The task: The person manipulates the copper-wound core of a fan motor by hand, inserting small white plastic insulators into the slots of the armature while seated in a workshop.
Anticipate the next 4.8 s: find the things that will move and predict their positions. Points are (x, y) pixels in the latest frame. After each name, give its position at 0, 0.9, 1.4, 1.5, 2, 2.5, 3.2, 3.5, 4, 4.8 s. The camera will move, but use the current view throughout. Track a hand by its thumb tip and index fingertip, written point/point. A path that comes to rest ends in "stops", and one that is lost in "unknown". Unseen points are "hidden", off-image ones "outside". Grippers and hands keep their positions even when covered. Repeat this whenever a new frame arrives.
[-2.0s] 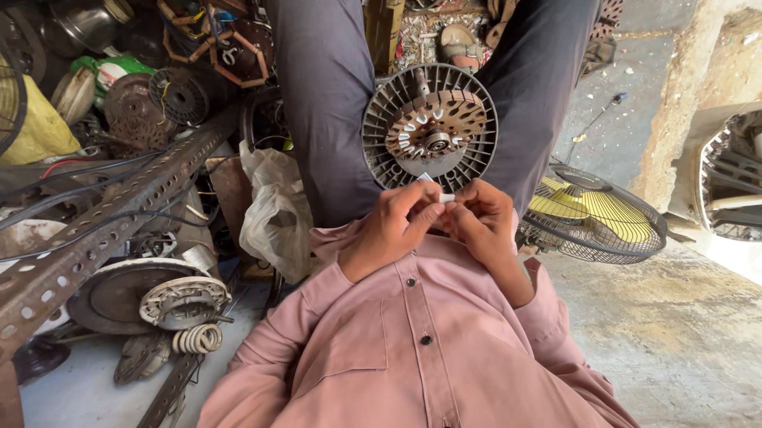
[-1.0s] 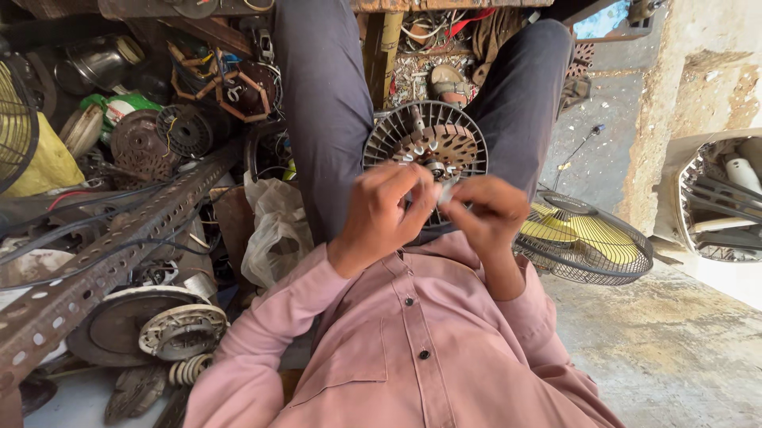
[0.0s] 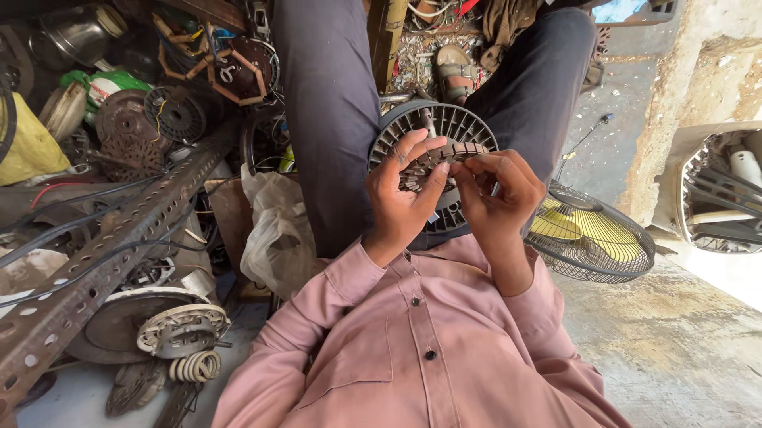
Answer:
slotted metal motor core with shaft: (441, 162) (447, 172) (447, 172) (447, 172) (447, 172) (447, 172) (460, 162) (457, 160) (440, 184) (453, 188)
small white plastic insulator: (432, 218) (434, 240) (450, 256) (457, 256) (451, 254) (459, 224) (472, 174) hidden hidden hidden
left hand: (442, 166)/(420, 131) (434, 248)/(429, 240) (447, 253)/(436, 242) (448, 254)/(438, 245) (443, 257)/(442, 252) (432, 247)/(424, 246) (449, 164)/(449, 130) (432, 161)/(441, 147) (439, 181)/(422, 170) (452, 181)/(419, 144)
right hand: (457, 164)/(470, 165) (445, 251)/(439, 244) (458, 265)/(455, 255) (458, 263)/(460, 251) (452, 252)/(453, 258) (441, 247)/(437, 253) (463, 179)/(480, 176) (444, 170)/(463, 164) (454, 181)/(476, 182) (467, 243)/(480, 242)

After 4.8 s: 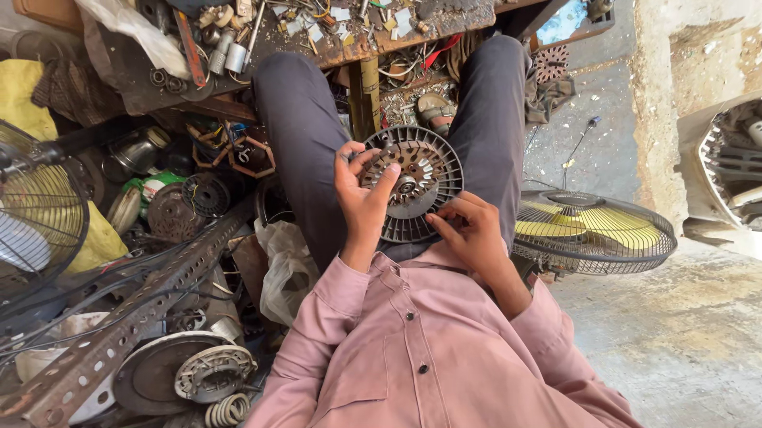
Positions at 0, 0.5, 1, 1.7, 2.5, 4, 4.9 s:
left hand: (397, 164)/(364, 142) (283, 278)/(279, 283) (295, 276)/(293, 270) (291, 290)/(287, 285) (303, 296)/(299, 286) (278, 300)/(277, 296) (280, 304)/(280, 299)
right hand: (429, 218)/(441, 214) (443, 205)/(455, 207) (456, 201)/(467, 202) (454, 204)/(465, 205) (450, 199)/(457, 200) (443, 200)/(449, 201) (430, 207)/(436, 205)

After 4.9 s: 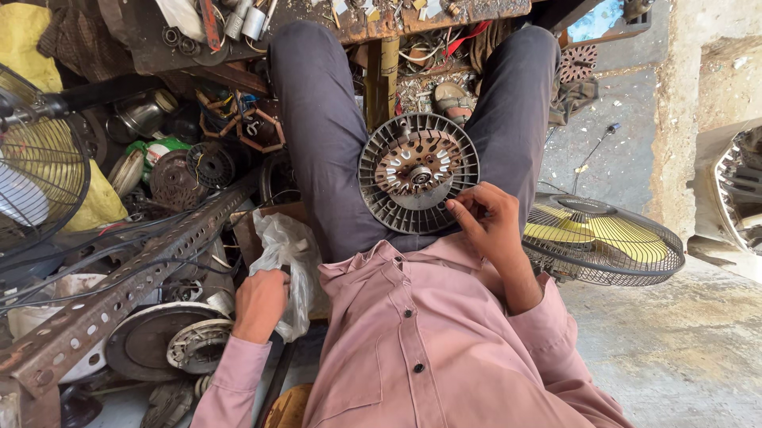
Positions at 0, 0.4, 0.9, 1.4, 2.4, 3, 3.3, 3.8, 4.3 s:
slotted metal motor core with shaft: (417, 164) (417, 164) (417, 164) (417, 164) (417, 164) (410, 137) (402, 137) (404, 136) (412, 166)
small white plastic insulator: hidden hidden (391, 241) (404, 211) (403, 201) hidden hidden hidden hidden
left hand: (286, 284)/(286, 280) (276, 285)/(278, 287) (383, 243)/(381, 246) (401, 212)/(397, 208) (396, 208)/(395, 210) (380, 137)/(376, 113) (394, 136)/(375, 109) (399, 129)/(386, 107) (283, 292)/(284, 289)
right hand: (450, 202)/(457, 200) (450, 202)/(457, 202) (406, 243)/(402, 229) (411, 215)/(413, 212) (406, 214)/(405, 201) (402, 135)/(412, 130) (414, 136)/(408, 120) (424, 140)/(435, 137) (484, 164)/(498, 170)

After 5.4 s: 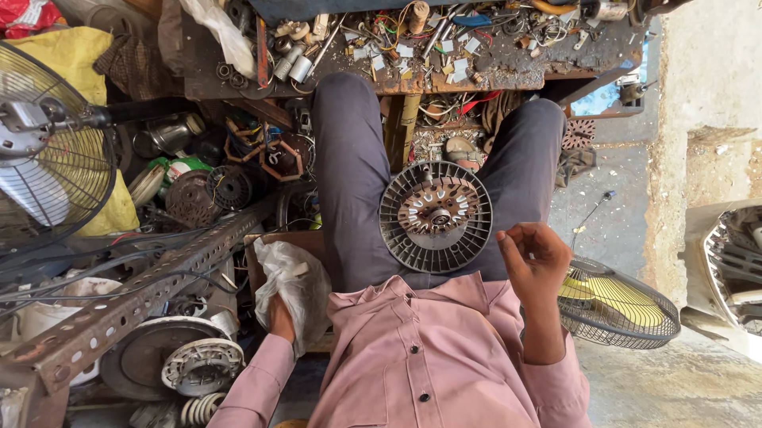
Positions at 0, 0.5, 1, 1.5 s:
left hand: (303, 292)/(303, 281) (306, 296)/(307, 285) (310, 302)/(311, 291) (286, 281)/(290, 270)
right hand: (501, 232)/(511, 238) (492, 232)/(501, 238) (487, 228)/(497, 233) (471, 235)/(478, 238)

